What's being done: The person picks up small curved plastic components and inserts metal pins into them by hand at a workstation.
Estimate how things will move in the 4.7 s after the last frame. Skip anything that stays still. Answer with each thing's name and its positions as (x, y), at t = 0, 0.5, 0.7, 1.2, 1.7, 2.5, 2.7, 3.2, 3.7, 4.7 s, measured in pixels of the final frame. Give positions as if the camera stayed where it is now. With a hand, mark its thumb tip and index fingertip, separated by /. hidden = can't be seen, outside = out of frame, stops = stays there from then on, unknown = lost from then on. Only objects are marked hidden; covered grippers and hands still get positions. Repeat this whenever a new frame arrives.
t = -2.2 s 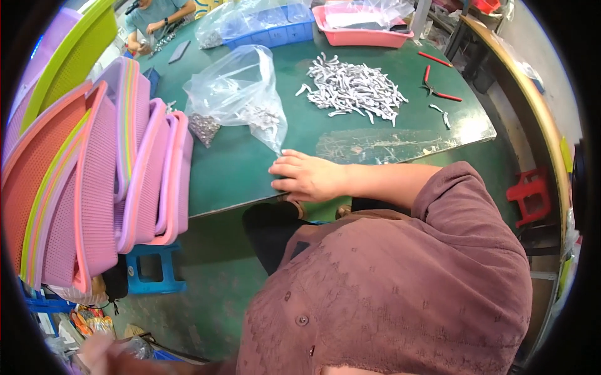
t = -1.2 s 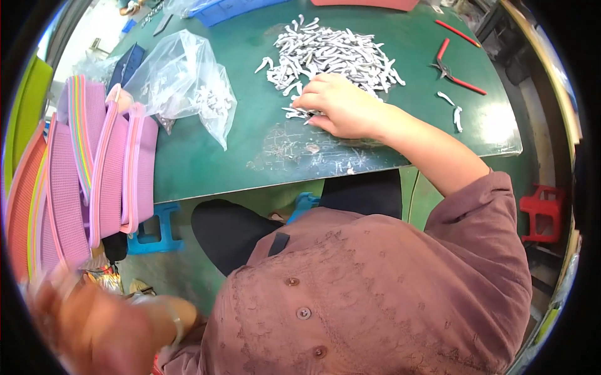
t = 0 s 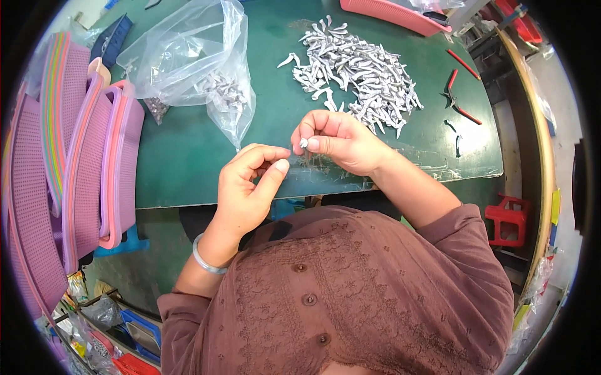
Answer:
small curved silver-grey piece: (304, 143) (290, 155) (284, 150) (282, 155) (272, 155) (276, 169) (276, 168) (275, 174) hidden hidden
small curved silver-grey piece: hidden hidden hidden hidden (330, 118) (295, 152) (294, 146) (293, 148) (286, 154) (361, 151)
left hand: (284, 164)/(286, 156) (278, 152)/(281, 149) (267, 147)/(271, 145) (266, 152)/(276, 141) (259, 149)/(271, 138) (280, 140)/(293, 155) (273, 138)/(295, 155) (276, 146)/(294, 156) (279, 152)/(286, 156) (328, 166)/(331, 156)
right hand: (309, 143)/(308, 144) (295, 148)/(288, 147) (302, 145)/(289, 145) (301, 153)/(291, 139) (337, 122)/(335, 116) (304, 153)/(297, 143) (302, 146)/(293, 143) (304, 146)/(292, 140) (292, 158)/(284, 148) (363, 161)/(365, 155)

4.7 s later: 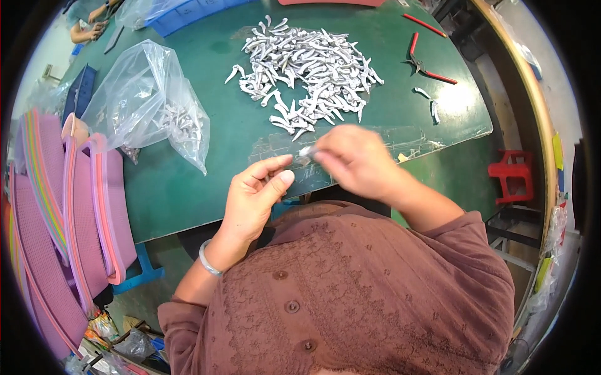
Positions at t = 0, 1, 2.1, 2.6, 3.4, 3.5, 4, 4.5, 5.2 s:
small curved silver-grey piece: hidden hidden hidden hidden hidden hidden (203, 342) (202, 340) (184, 297)
small curved silver-grey piece: (307, 151) (400, 117) stops
small curved silver-grey piece: hidden (284, 146) (291, 149) (393, 116) hidden hidden hidden hidden (405, 113)
left hand: (285, 171)/(289, 160) (273, 170)/(275, 156) (271, 169)/(271, 155) (247, 167)/(254, 155) (203, 245)/(208, 240) (192, 272)/(193, 265) (191, 337)/(189, 331) (192, 336)/(190, 330) (173, 289)/(176, 281)
right hand: (321, 157)/(323, 149) (302, 150)/(301, 148) (312, 149)/(312, 147) (394, 117)/(398, 113) (200, 267)/(197, 268) (164, 293)/(172, 292) (88, 303)/(102, 310) (91, 300)/(95, 310) (145, 295)/(148, 295)

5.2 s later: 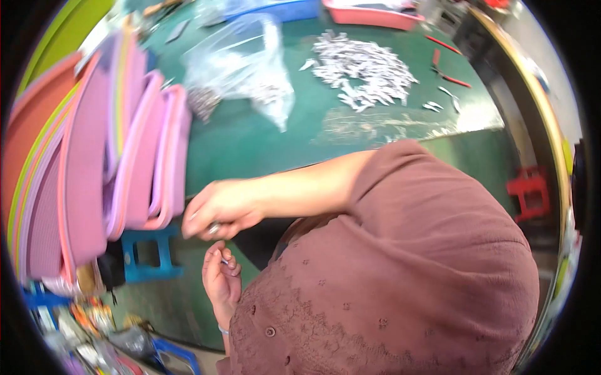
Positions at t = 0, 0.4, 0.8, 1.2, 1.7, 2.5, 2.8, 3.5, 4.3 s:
small curved silver-grey piece: (224, 262) (271, 189) (344, 150) (388, 116) (374, 110) (346, 119) (352, 115) hidden hidden
handful of curved silver-grey pieces: (212, 229) (453, 89) (436, 94) (436, 98) (443, 98) stops
left hand: (215, 250)/(220, 243) (271, 168)/(280, 166) (342, 131)/(344, 132) (379, 99)/(384, 98) (372, 104)/(372, 94) (347, 122)/(339, 92) (353, 119)/(344, 89) (340, 119)/(337, 100) (340, 111)/(337, 103)
right hand: (194, 232)/(196, 235) (441, 85)/(441, 85) (427, 108)/(430, 95) (435, 109)/(435, 101) (435, 105)/(435, 97) (356, 127)/(354, 129) (360, 125)/(357, 128) (359, 124)/(360, 119) (354, 108)/(355, 106)

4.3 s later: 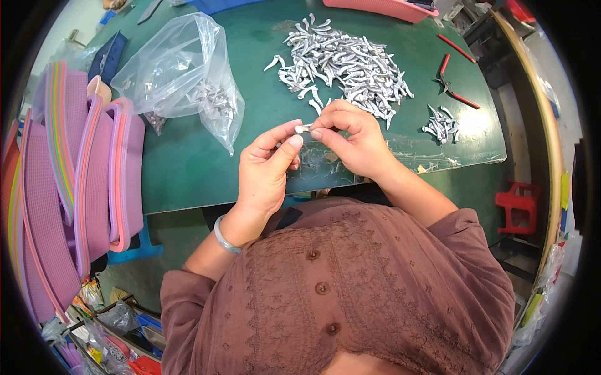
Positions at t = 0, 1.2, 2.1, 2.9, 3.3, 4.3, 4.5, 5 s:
small curved silver-grey piece: (304, 128) (308, 137) (308, 137) (301, 134) (300, 142) hidden hidden hidden
small curved silver-grey piece: hidden (315, 126) (315, 126) (315, 126) (315, 126) (305, 132) (316, 149) (314, 139)
left hand: (297, 139)/(298, 124) (305, 146)/(306, 130) (308, 147)/(306, 130) (283, 137)/(294, 129) (284, 142)/(293, 126) (303, 139)/(309, 143) (306, 144)/(316, 155) (288, 137)/(307, 146)
right hand: (317, 133)/(319, 131) (323, 144)/(325, 140) (321, 144)/(326, 141) (321, 135)/(314, 137) (329, 134)/(328, 129) (319, 141)/(315, 130) (321, 139)/(314, 136) (326, 134)/(322, 136)

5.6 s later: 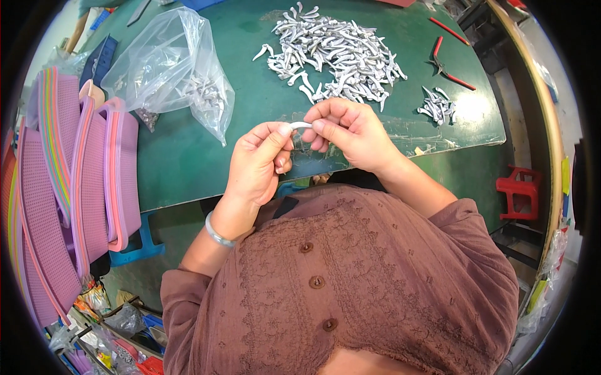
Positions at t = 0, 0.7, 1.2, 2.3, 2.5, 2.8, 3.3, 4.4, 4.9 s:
small curved silver-grey piece: (300, 125) (301, 128) (281, 137) hidden hidden hidden hidden hidden hidden
small curved silver-grey piece: hidden hidden (314, 99) (293, 118) (294, 118) (293, 121) (293, 123) (292, 127) (272, 139)
left hand: (282, 127)/(290, 131) (287, 133)/(292, 123) (264, 123)/(278, 125) (291, 129)/(288, 122) (293, 129)/(290, 122) (293, 132)/(291, 124) (290, 134)/(290, 126) (277, 128)/(287, 116) (261, 127)/(275, 123)
right hand: (317, 122)/(308, 121) (318, 124)/(312, 133) (313, 103)/(318, 95) (306, 119)/(309, 114) (306, 121)/(309, 116) (305, 124)/(309, 118) (307, 125)/(311, 119) (310, 131)/(309, 130) (312, 81)/(313, 79)

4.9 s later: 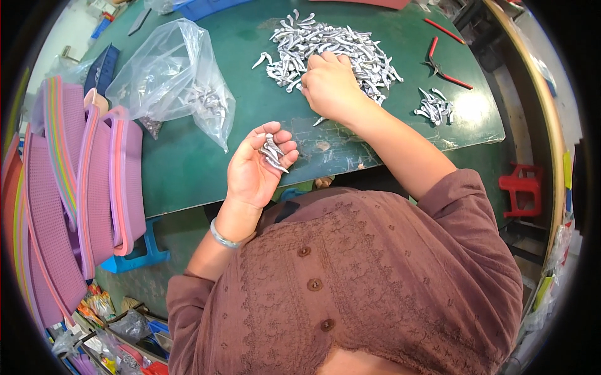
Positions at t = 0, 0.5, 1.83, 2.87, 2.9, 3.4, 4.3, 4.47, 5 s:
small curved silver-grey piece: hidden hidden hidden hidden hidden hidden (277, 132) (272, 146) hidden
left hand: (261, 133)/(274, 129) (275, 126)/(282, 118) (283, 126)/(287, 120) (278, 109)/(290, 109) (279, 109)/(290, 110) (261, 111)/(276, 116) (270, 130)/(282, 133) (258, 132)/(271, 136) (265, 133)/(272, 132)
right hand: (310, 87)/(310, 85) (298, 117)/(298, 118) (302, 127)/(305, 119) (316, 107)/(307, 100) (316, 108)/(307, 100) (316, 116)/(302, 107) (291, 148)/(284, 142) (301, 159)/(297, 153) (294, 82)/(291, 81)

